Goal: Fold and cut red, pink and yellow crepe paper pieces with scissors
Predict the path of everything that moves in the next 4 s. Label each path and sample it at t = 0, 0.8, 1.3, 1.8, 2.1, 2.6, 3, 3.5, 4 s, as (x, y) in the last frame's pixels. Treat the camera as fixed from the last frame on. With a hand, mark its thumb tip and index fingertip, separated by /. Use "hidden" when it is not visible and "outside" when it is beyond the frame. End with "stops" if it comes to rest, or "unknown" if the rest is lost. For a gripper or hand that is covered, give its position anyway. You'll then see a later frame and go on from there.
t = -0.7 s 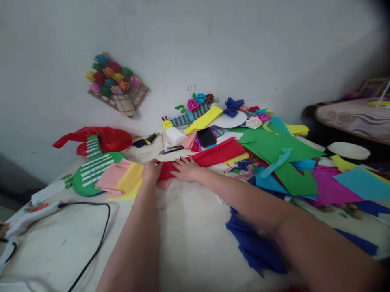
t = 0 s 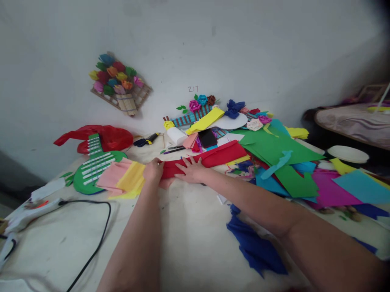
left hand: (163, 162)/(161, 164) (183, 151)/(185, 146) (199, 162)/(197, 153) (198, 162)/(199, 155) stops
right hand: (174, 175)/(176, 164) (181, 174)/(181, 162) (225, 144)/(226, 144) (218, 153)/(220, 152) (227, 145)/(226, 145) (246, 157)/(257, 159) (227, 146)/(222, 141) (224, 150)/(222, 149) (205, 155)/(209, 148)

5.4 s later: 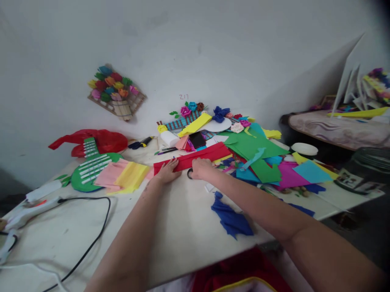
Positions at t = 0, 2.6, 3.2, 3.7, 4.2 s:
red crepe paper strip: (192, 159) (165, 141) (167, 140) (169, 140) hidden
black-handled scissors: (191, 173) (182, 149) stops
left hand: (181, 171)/(178, 161) (161, 154)/(163, 154) stops
right hand: (191, 171)/(195, 165) (171, 163)/(172, 157) (188, 161)/(191, 159) (187, 167)/(192, 158) (190, 170)/(190, 164)

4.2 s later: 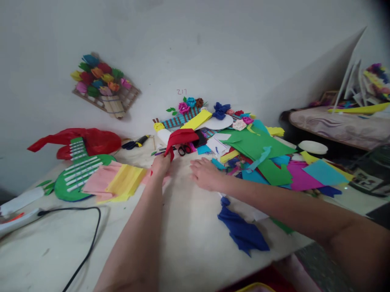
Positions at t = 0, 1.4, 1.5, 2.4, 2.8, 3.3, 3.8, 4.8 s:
pink crepe paper piece: (148, 178) (147, 175) (147, 171) (143, 163) (143, 151) (151, 152) (136, 156) (122, 171)
right hand: (191, 173)/(191, 166) (174, 166)/(173, 165) (174, 166)/(174, 164) (146, 157)/(147, 153) (148, 148)/(151, 150) (150, 145)/(153, 147) (152, 152)/(154, 153) unknown

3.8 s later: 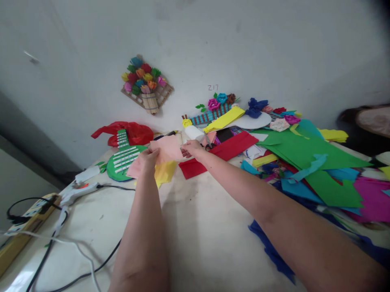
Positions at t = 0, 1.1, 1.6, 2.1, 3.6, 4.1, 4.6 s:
pink crepe paper piece: (168, 149) (154, 161) stops
left hand: (159, 149)/(157, 152) (242, 185)/(240, 166) unknown

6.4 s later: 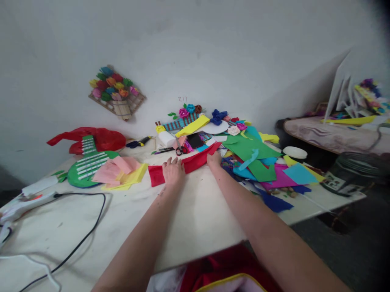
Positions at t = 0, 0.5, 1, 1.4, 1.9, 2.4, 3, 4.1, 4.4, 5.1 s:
left hand: (183, 164)/(182, 161) (177, 163)/(177, 164) (175, 166)/(176, 160) (173, 166)/(172, 161) (176, 167)/(170, 162) (172, 169)/(167, 163) (173, 170)/(168, 163) (170, 170)/(167, 164) (162, 170)/(160, 166) (158, 169)/(148, 170)
right hand: (209, 153)/(211, 152) (212, 151)/(223, 147) (188, 161)/(188, 152) (182, 168)/(180, 163) (182, 169)/(180, 163) (182, 169)/(181, 162) (182, 169)/(181, 163) (175, 168)/(176, 163) (175, 169)/(176, 163) unknown

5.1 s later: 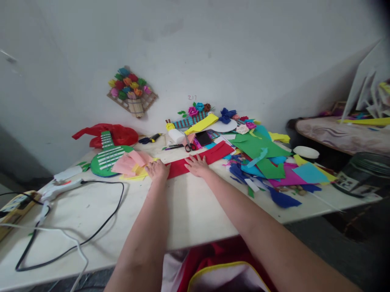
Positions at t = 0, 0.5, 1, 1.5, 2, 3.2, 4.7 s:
pink crepe paper piece: (139, 159) (139, 159) (139, 159) (139, 159) (139, 159) (155, 146) (177, 157)
left hand: (169, 163)/(160, 164) (169, 164)/(162, 164) (169, 163)/(164, 165) (172, 162)/(165, 166) (170, 164)/(163, 163) (162, 152)/(161, 146) (172, 158)/(171, 158)

